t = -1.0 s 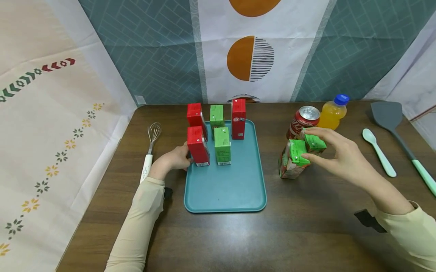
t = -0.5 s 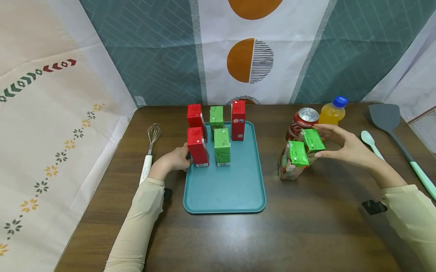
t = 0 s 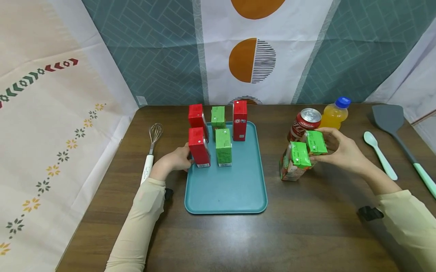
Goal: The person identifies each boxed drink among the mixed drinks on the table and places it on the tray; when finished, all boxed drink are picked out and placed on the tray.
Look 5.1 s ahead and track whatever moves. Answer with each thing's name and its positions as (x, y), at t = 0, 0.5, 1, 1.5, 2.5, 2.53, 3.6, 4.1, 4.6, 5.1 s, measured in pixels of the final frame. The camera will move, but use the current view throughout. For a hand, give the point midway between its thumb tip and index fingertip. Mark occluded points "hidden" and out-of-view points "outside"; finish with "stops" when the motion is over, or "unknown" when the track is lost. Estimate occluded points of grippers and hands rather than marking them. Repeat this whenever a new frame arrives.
green-topped juice box: (313, 147) (321, 141) (320, 119) (293, 109) (245, 143) stops
right hand: (312, 145) (322, 139) (322, 117) (295, 108) (242, 137) (242, 137) (252, 140) (273, 154) (285, 154) (290, 155)

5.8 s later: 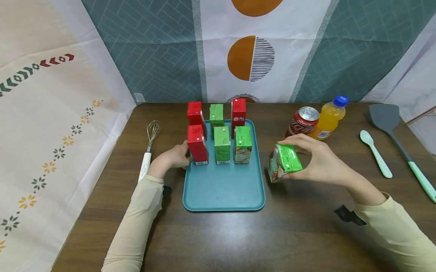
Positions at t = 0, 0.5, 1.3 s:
green-topped juice box: (284, 162) (253, 170) (210, 180)
right hand: (280, 162) (248, 168) (202, 180)

